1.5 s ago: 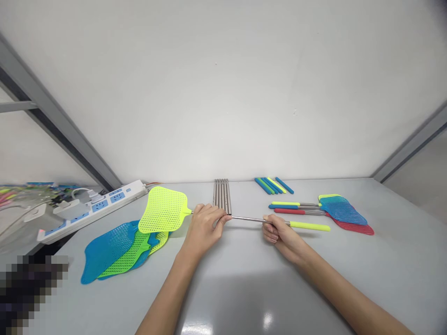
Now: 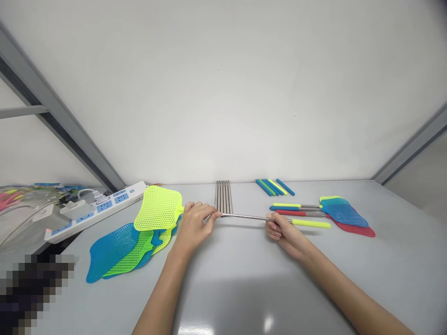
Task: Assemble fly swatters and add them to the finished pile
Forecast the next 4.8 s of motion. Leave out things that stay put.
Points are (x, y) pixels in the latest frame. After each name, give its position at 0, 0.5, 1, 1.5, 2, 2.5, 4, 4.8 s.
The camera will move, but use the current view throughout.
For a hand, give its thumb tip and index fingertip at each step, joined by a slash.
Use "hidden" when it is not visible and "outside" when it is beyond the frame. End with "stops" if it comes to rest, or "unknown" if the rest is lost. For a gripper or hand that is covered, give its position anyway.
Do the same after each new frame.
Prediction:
neon yellow telescopic fly swatter: (233, 216) (237, 215) (226, 222) (219, 230) (217, 234) (219, 233) (218, 221) (219, 222)
left hand: (220, 214)/(217, 221) (222, 214)/(220, 221) (248, 228)/(239, 228) (250, 231)/(238, 237) (254, 236)/(240, 242) (252, 233)/(242, 239) (236, 222)/(227, 230) (234, 222)/(226, 230)
right hand: (269, 216)/(278, 228) (272, 213)/(279, 225) (263, 219)/(269, 236) (260, 222)/(267, 241) (262, 224)/(270, 248) (260, 226)/(273, 242) (265, 221)/(276, 234) (265, 220)/(277, 232)

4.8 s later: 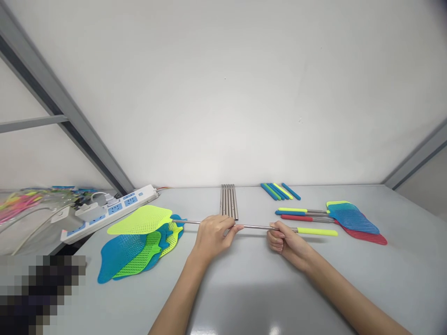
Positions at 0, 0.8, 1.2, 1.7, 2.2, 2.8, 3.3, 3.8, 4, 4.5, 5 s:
neon yellow telescopic fly swatter: (226, 225) (231, 223) (231, 222) (225, 227) (222, 232) (219, 231) (222, 226) (222, 224) (222, 223) (220, 222) (217, 221)
left hand: (240, 225)/(232, 233) (238, 224)/(237, 226) (242, 226)/(240, 225) (254, 234)/(254, 231) (256, 236)/(260, 241) (258, 236)/(263, 237) (254, 234)/(258, 239) (254, 231)/(254, 239) (254, 231)/(254, 237) (251, 228)/(251, 235) (248, 227)/(247, 233)
right hand: (272, 224)/(283, 237) (272, 221)/(281, 236) (273, 220)/(281, 236) (269, 223)/(274, 241) (266, 228)/(271, 247) (267, 225)/(271, 245) (266, 228)/(275, 244) (267, 227)/(277, 243) (267, 228)/(278, 243) (267, 227)/(279, 242) (269, 226)/(280, 240)

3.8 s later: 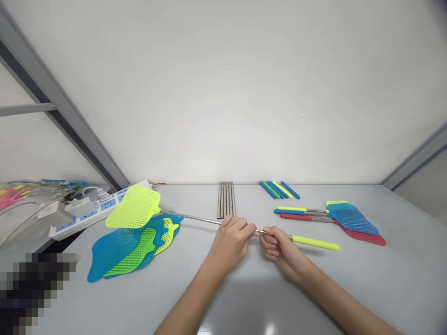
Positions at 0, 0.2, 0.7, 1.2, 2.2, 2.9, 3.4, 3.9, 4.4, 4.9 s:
neon yellow telescopic fly swatter: (219, 222) (219, 222) (217, 221) (214, 220) (212, 217) (207, 219) stops
left hand: (253, 231)/(252, 238) (252, 230)/(252, 237) (249, 228)/(248, 235) (246, 226)/(244, 232) (238, 222)/(238, 228) (237, 223)/(237, 229) (244, 226)/(239, 228) (246, 226)/(243, 228) stops
right hand: (265, 227)/(276, 243) (266, 227)/(276, 244) (266, 227)/(278, 242) (267, 225)/(278, 240) (268, 224)/(279, 236) (269, 223)/(280, 238) (269, 222)/(279, 237) (273, 221)/(280, 237) stops

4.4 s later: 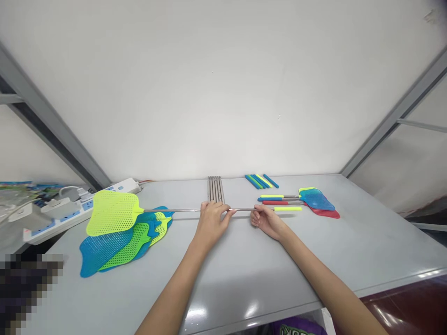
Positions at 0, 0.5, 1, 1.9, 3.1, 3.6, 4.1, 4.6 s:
neon yellow telescopic fly swatter: (198, 210) (199, 211) (200, 212) (197, 220) (195, 208) stops
left hand: (234, 211)/(232, 214) (234, 211)/(233, 215) (237, 213)/(236, 216) (246, 220)/(242, 219) (236, 214)/(228, 219) (232, 214)/(223, 219) (229, 212)/(219, 217) (224, 211)/(215, 217)
right hand: (257, 206)/(262, 218) (258, 204)/(261, 218) (257, 207)/(263, 220) (256, 210)/(258, 227) (253, 210)/(262, 224) (255, 210)/(264, 223) (258, 210)/(267, 222) (261, 209)/(270, 221)

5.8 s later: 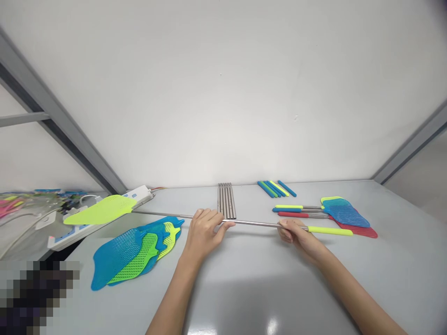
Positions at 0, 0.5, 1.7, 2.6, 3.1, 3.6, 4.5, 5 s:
neon yellow telescopic fly swatter: (206, 219) (201, 220) (191, 229) (190, 224) stops
left hand: (229, 222)/(221, 229) (238, 224)/(240, 223) (253, 231)/(248, 237) (242, 225)/(238, 232) (234, 221)/(227, 228) (234, 221)/(228, 227) (239, 222)/(234, 228) (240, 223)/(237, 223)
right hand: (281, 220)/(291, 238) (282, 216)/(288, 236) (274, 222)/(287, 239) (281, 219)/(296, 233) (299, 213)/(314, 227) (301, 211)/(311, 224) (310, 207)/(321, 225) (312, 206)/(315, 219)

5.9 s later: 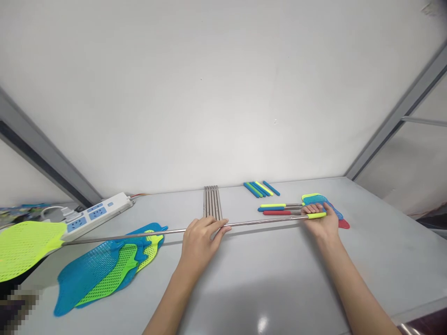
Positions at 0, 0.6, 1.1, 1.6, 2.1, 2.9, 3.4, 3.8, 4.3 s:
neon yellow telescopic fly swatter: (171, 232) (166, 238) (165, 240) (163, 242) (173, 253) (172, 242) (171, 243) (169, 246) (165, 259)
left hand: (227, 228)/(228, 223) (228, 231)/(226, 236) (227, 231)/(223, 240) (227, 230)/(224, 242) (236, 236)/(235, 248) (239, 235)/(241, 235) (234, 234)/(236, 240) (234, 233)/(231, 244) (234, 237)/(231, 250)
right hand: (321, 205)/(324, 213) (317, 208)/(322, 219) (318, 208)/(322, 219) (320, 208)/(320, 219) (316, 206)/(317, 219) (319, 211)/(321, 217) (314, 214)/(322, 220) (314, 213)/(319, 220) (312, 213)/(316, 219)

